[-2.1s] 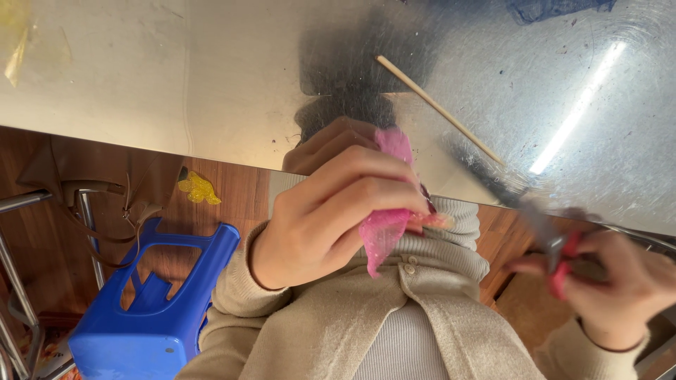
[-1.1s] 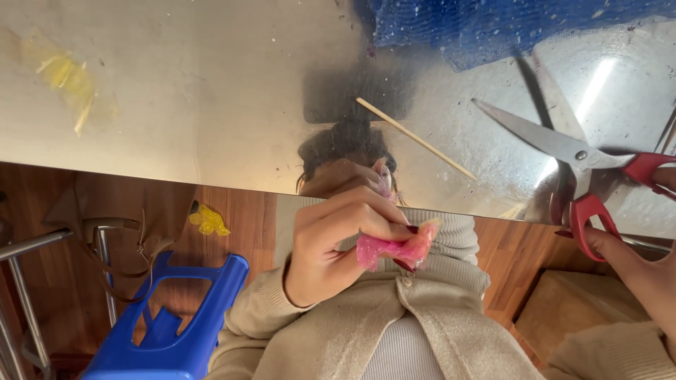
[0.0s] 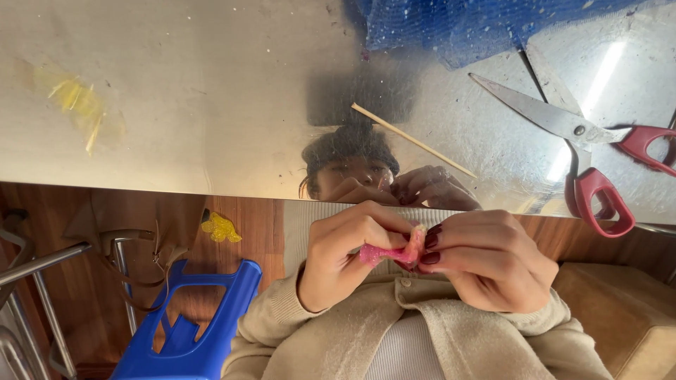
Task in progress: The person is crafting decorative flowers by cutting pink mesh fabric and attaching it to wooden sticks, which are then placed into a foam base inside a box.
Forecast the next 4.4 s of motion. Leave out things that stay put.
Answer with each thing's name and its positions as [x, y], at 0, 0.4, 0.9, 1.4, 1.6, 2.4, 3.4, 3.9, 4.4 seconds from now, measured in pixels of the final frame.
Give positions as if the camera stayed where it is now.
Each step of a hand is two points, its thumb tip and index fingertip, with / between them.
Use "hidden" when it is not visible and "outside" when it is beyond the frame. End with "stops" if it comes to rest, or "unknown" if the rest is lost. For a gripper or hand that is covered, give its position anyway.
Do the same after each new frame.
pink mesh fabric: [395, 251] [402, 250] [394, 262] [393, 260] [396, 261] [402, 264] [401, 261] [395, 265] [346, 248]
short wooden stick piece: hidden hidden hidden hidden hidden [447, 253] [448, 257] [497, 237] [442, 180]
left hand: [399, 241]/[397, 253] [397, 244]/[405, 249] [418, 281]/[416, 235] [415, 251]/[420, 249] [410, 253]/[423, 251] [415, 259]/[422, 256] [425, 260]/[422, 254] [412, 256]/[418, 254] [358, 241]/[359, 232]
right hand: [435, 259]/[437, 256] [463, 255]/[463, 262] [450, 263]/[451, 263] [455, 258]/[458, 258] [458, 251]/[464, 244] [468, 245]/[475, 251] [463, 254]/[473, 260] [497, 237]/[521, 235] [447, 193]/[449, 193]

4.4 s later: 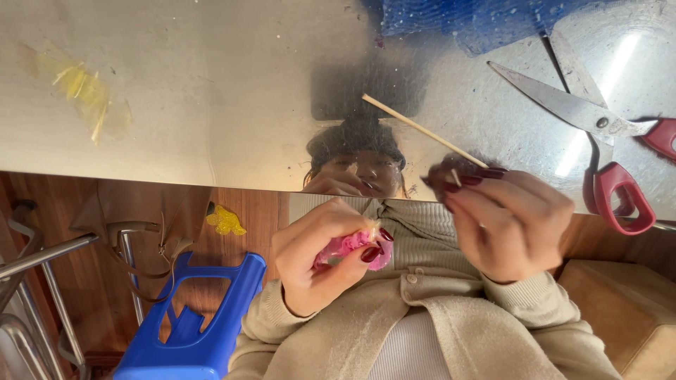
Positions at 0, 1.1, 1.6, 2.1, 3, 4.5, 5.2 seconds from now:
pink mesh fabric: [357, 247] [422, 260] [403, 254] [391, 248] [407, 242] [410, 258] [413, 281]
left hand: [369, 240]/[370, 230] [441, 268]/[441, 246] [419, 244]/[427, 243] [402, 237]/[412, 229] [406, 241]/[421, 222] [412, 249]/[431, 239] [419, 267]/[422, 246]
right hand: [460, 190]/[462, 190] [476, 248]/[466, 238] [527, 227]/[522, 213] [461, 188]/[467, 194] [478, 181]/[475, 182] [478, 249]/[467, 251] [475, 288]/[473, 266]

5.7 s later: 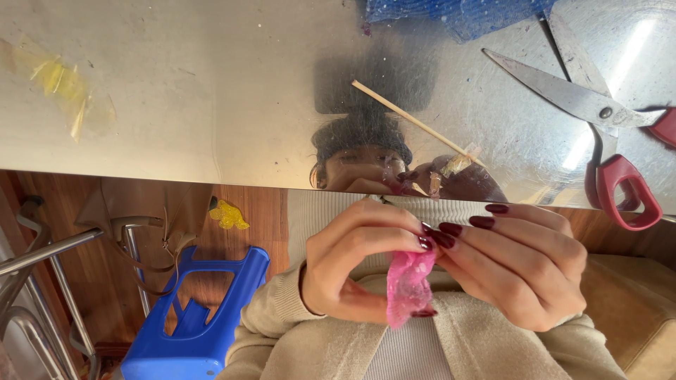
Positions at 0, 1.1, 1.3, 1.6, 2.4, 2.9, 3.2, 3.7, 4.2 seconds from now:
pink mesh fabric: [410, 281] [408, 274] [406, 275] [400, 274] [371, 267] [402, 270] [408, 275] [385, 259] [297, 257]
short wooden stick piece: hidden hidden hidden hidden hidden hidden [448, 252] [443, 244] [501, 200]
left hand: [420, 303]/[418, 244] [412, 265]/[410, 257] [412, 268]/[403, 261] [410, 266]/[416, 245] [379, 253]/[361, 237] [415, 290]/[426, 241] [426, 276]/[428, 253] [394, 247]/[381, 238] [312, 241]/[300, 229]
right hand: [435, 248]/[456, 244] [453, 261]/[462, 257] [456, 267]/[464, 265] [454, 279]/[462, 266] [469, 270]/[473, 264] [477, 253]/[478, 254] [470, 262]/[476, 260] [474, 249]/[479, 248] [519, 203]/[519, 204]

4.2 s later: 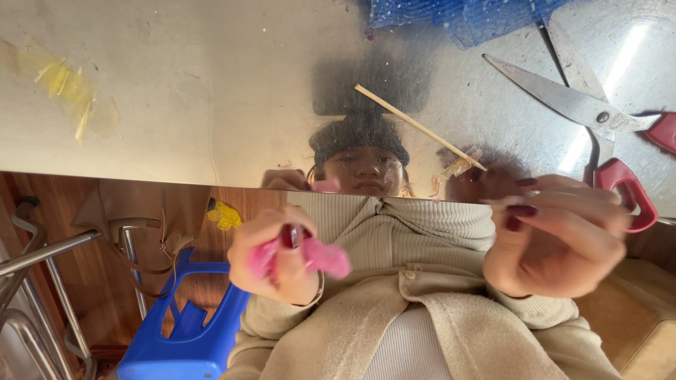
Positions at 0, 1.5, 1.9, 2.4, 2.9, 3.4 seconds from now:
pink mesh fabric: [300, 258] [461, 246] [451, 284] [461, 272] [436, 269] [443, 269]
left hand: [314, 241]/[303, 229] [397, 249]/[386, 231] [420, 285]/[433, 249] [435, 299]/[407, 260] [365, 266]/[384, 267] [328, 264]/[369, 241]
right hand: [519, 204]/[519, 206] [536, 246]/[546, 243] [488, 277]/[481, 255] [524, 242]/[528, 239] [544, 226]/[545, 220] [540, 224]/[534, 215]

